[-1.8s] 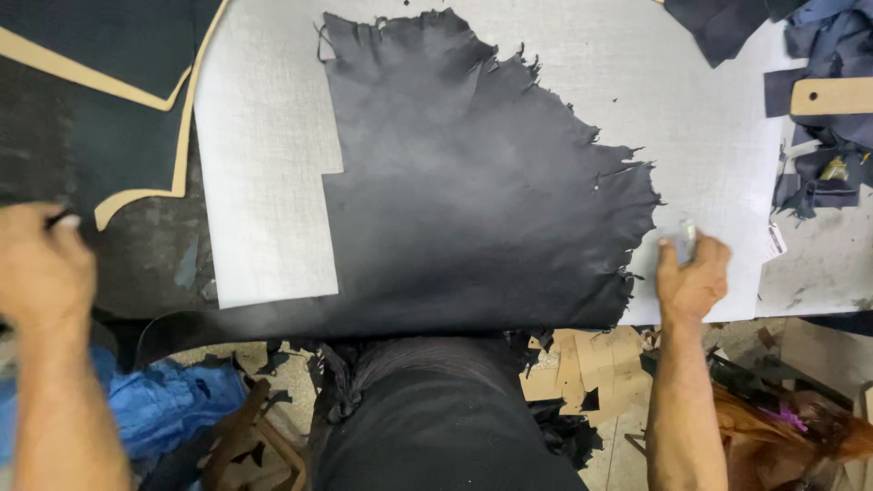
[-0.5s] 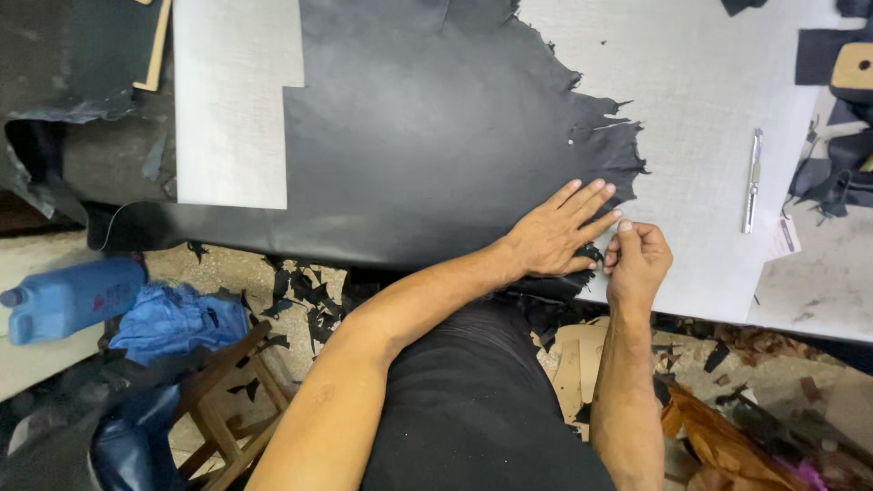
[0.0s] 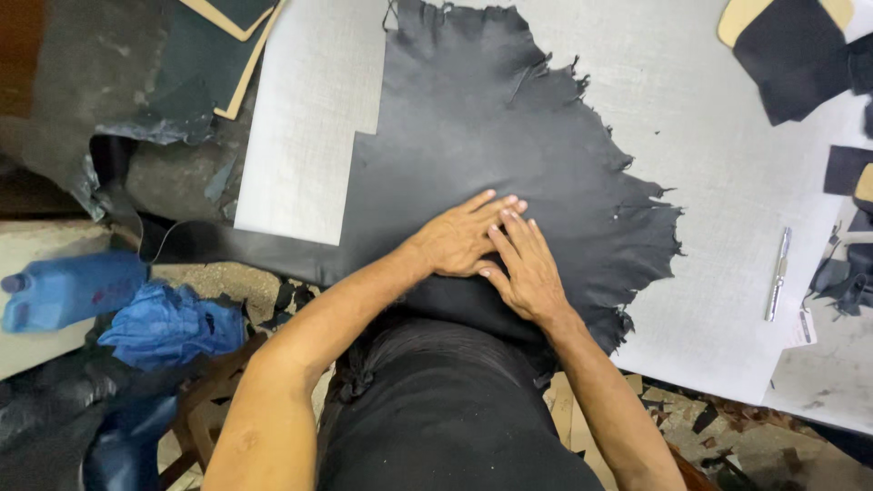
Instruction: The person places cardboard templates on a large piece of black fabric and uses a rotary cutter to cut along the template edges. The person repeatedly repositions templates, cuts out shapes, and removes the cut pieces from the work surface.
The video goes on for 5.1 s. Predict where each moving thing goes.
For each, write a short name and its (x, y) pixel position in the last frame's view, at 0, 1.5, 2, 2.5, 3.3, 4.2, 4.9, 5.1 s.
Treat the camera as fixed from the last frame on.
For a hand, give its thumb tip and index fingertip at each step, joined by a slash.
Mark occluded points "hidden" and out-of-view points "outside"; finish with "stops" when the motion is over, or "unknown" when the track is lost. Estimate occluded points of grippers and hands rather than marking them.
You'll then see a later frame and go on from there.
large cardboard template covered with dark leather: (229, 11) (229, 11) (229, 11) (229, 11) (229, 11) outside outside outside
left hand: (494, 274)/(520, 222) (572, 329)/(596, 283) (488, 271)/(502, 216) (387, 182)/(371, 132) (382, 192)/(370, 145) (186, 3)/outside unknown
right hand: (484, 268)/(495, 227) (491, 115)/(509, 80) (498, 177)/(512, 130) (476, 177)/(511, 132) (447, 93)/(453, 37) (489, 274)/(489, 264) (520, 354)/(522, 349) (527, 345)/(530, 337)

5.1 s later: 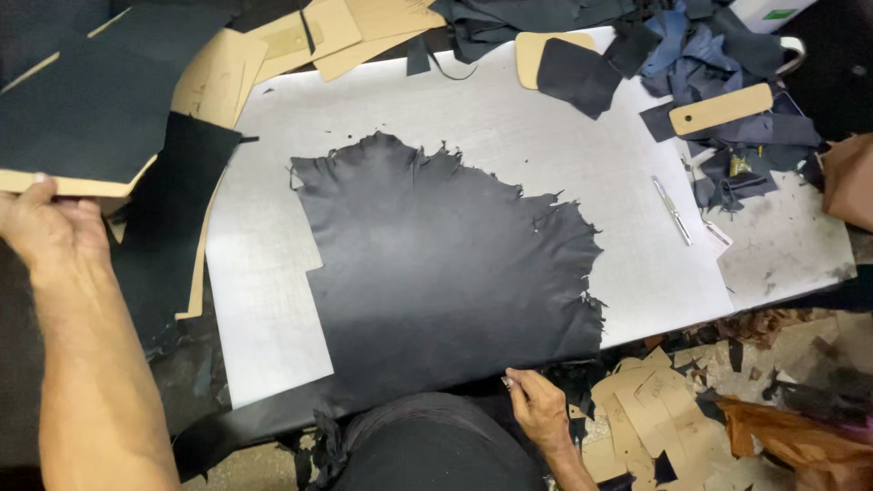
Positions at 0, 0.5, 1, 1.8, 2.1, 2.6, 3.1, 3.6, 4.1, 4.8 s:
large cardboard template covered with dark leather: (93, 98) outside (23, 192) stops
curved cardboard template with pointed tip: (202, 245) (202, 245) (187, 266) (192, 182) (259, 239) (197, 454) (307, 412) (543, 251) (417, 275) (406, 297)
curved dark green leather piece: (170, 218) (170, 218) (140, 199) (125, 203) (118, 205) stops
left hand: (48, 184)/(12, 162) outside (171, 281)/(137, 262) (119, 262)/(129, 251) (218, 339)/(226, 320) (283, 362)/(295, 357) (361, 381)/(365, 371) (241, 388)/(244, 379) (272, 364)/(267, 347) (308, 331)/(303, 319)
right hand: (513, 385)/(511, 376) (457, 303)/(458, 299) (448, 307)/(449, 305) (458, 302)/(458, 298) (463, 332)/(461, 325) (482, 359)/(473, 346) (477, 356)/(464, 344) (642, 295)/(641, 282) (516, 272)/(512, 260) (510, 301)/(512, 282)

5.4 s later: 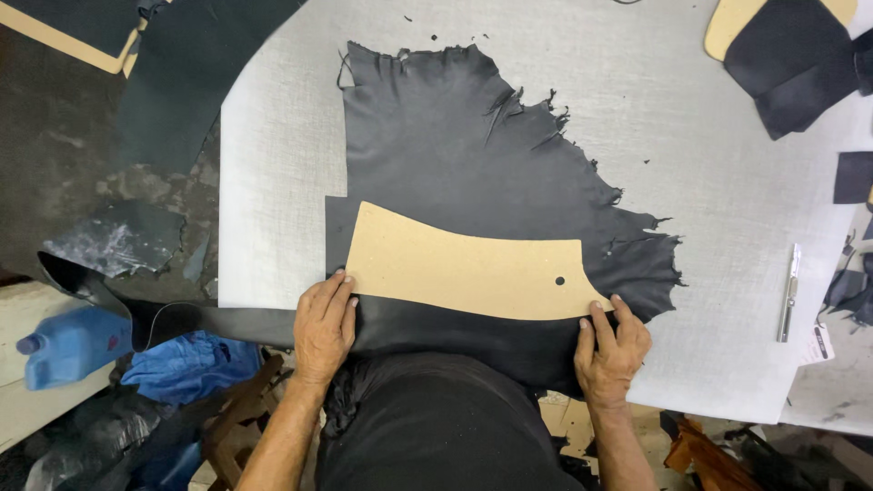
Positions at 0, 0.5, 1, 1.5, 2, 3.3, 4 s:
curved cardboard template with pointed tip: (471, 270) (478, 277) (469, 266) (477, 212) (483, 206) (475, 239) (479, 212)
left hand: (353, 300)/(352, 280) (357, 318)/(360, 297) (369, 315)/(361, 287) (349, 240)/(360, 221) (326, 218)/(353, 201) (363, 281)/(362, 261) (426, 34)/outside
right hand: (586, 322)/(595, 304) (589, 316)/(606, 297) (565, 309)/(595, 285) (563, 286)/(593, 258) (571, 286)/(604, 254) (557, 286)/(605, 251) (513, 58)/outside

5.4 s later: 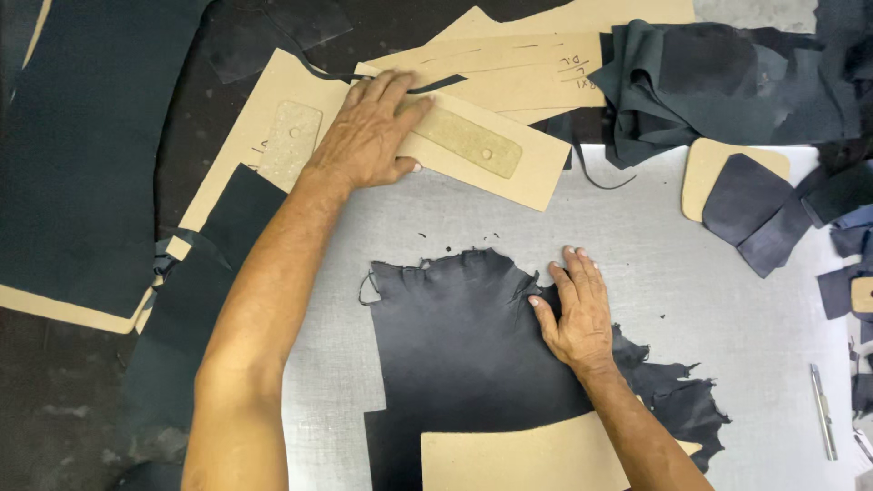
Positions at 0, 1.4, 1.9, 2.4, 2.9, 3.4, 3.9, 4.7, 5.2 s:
plain rectangular cardboard template with hole: (467, 139) (569, 298) stops
rectangular cardboard cuff template with handwriting: (266, 136) (284, 184) (232, 158) (219, 259) outside (493, 489) (519, 428) (482, 467) (501, 443)
left hand: (412, 170)/(424, 108) (249, 212)/(221, 188) (184, 148)/(187, 147) (146, 282)/(126, 259) outside outside (406, 474)/(403, 455) (431, 465)/(418, 444) (422, 464)/(418, 448)
right hand: (534, 298)/(556, 264) (537, 318)/(552, 285) (539, 316)/(554, 284) (550, 293)/(562, 254) outside (607, 484)/(602, 445) (620, 424)/(622, 395) outside outside

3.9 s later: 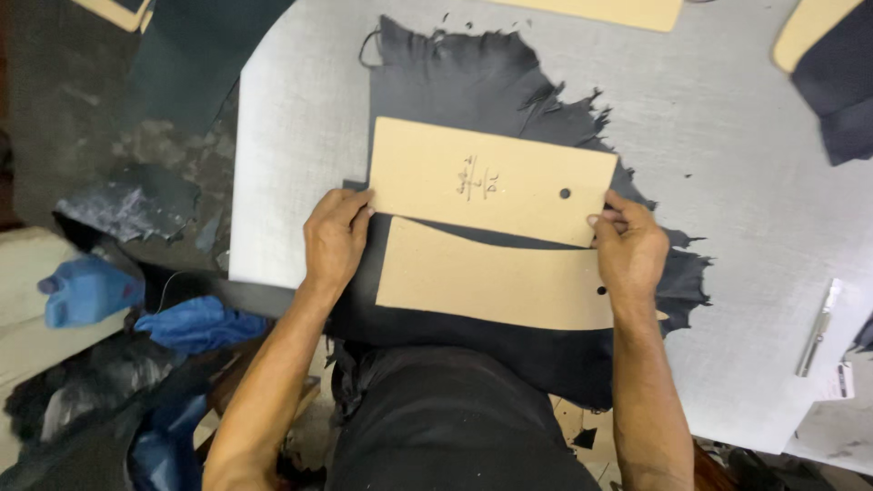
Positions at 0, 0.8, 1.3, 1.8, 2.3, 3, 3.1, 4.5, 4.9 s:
silver cutting knife: (818, 327) (818, 327) (818, 327) (818, 327) (818, 327) (818, 327) (818, 327) (317, 131) (351, 66)
rectangular cardboard cuff template with handwriting: (491, 181) (431, 179) (454, 179) (484, 169) (497, 161) (494, 153) (497, 158) (481, 182) (481, 182)
left hand: (369, 208)/(369, 190) (395, 205)/(386, 185) (388, 206)/(386, 191) (374, 201)/(379, 189) (373, 197)/(375, 181) (373, 198)/(377, 186) (378, 202)/(382, 189) (495, 200)/(458, 171) (490, 208)/(454, 155)
right hand: (594, 220)/(608, 195) (418, 320)/(418, 293) (462, 308)/(473, 288) (580, 232)/(589, 211) (587, 229)/(597, 213) (584, 221)/(592, 201) (587, 222)/(595, 202) (369, 173)/(347, 171) (403, 113)/(372, 114)

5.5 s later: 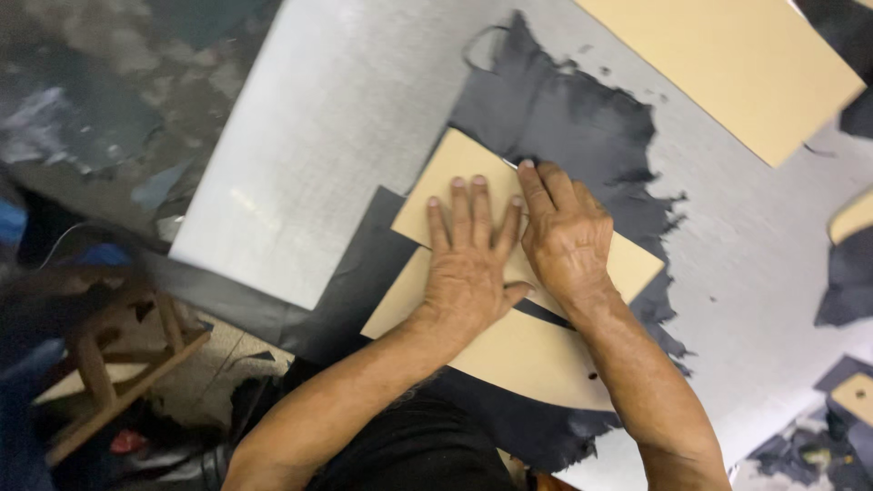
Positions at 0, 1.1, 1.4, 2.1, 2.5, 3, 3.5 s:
silver cutting knife: (525, 169) (629, 157) (735, 209) (524, 246) (410, 267) (443, 272) (609, 354)
ragged black leather offcut: (566, 123) (534, 122) (564, 147) hidden hidden hidden hidden
left hand: (533, 290)/(512, 200) (520, 281)/(512, 204) (490, 263)/(520, 212) (473, 219)/(513, 221) (454, 206)/(517, 222) (448, 192)/(501, 207) (420, 175)/(492, 199)
right hand: (550, 211)/(539, 172) (610, 169)/(631, 163) (681, 192)/(709, 183) (731, 397)/(752, 391) (439, 291)/(431, 268) (425, 284)/(423, 248) (597, 353)/(589, 333)

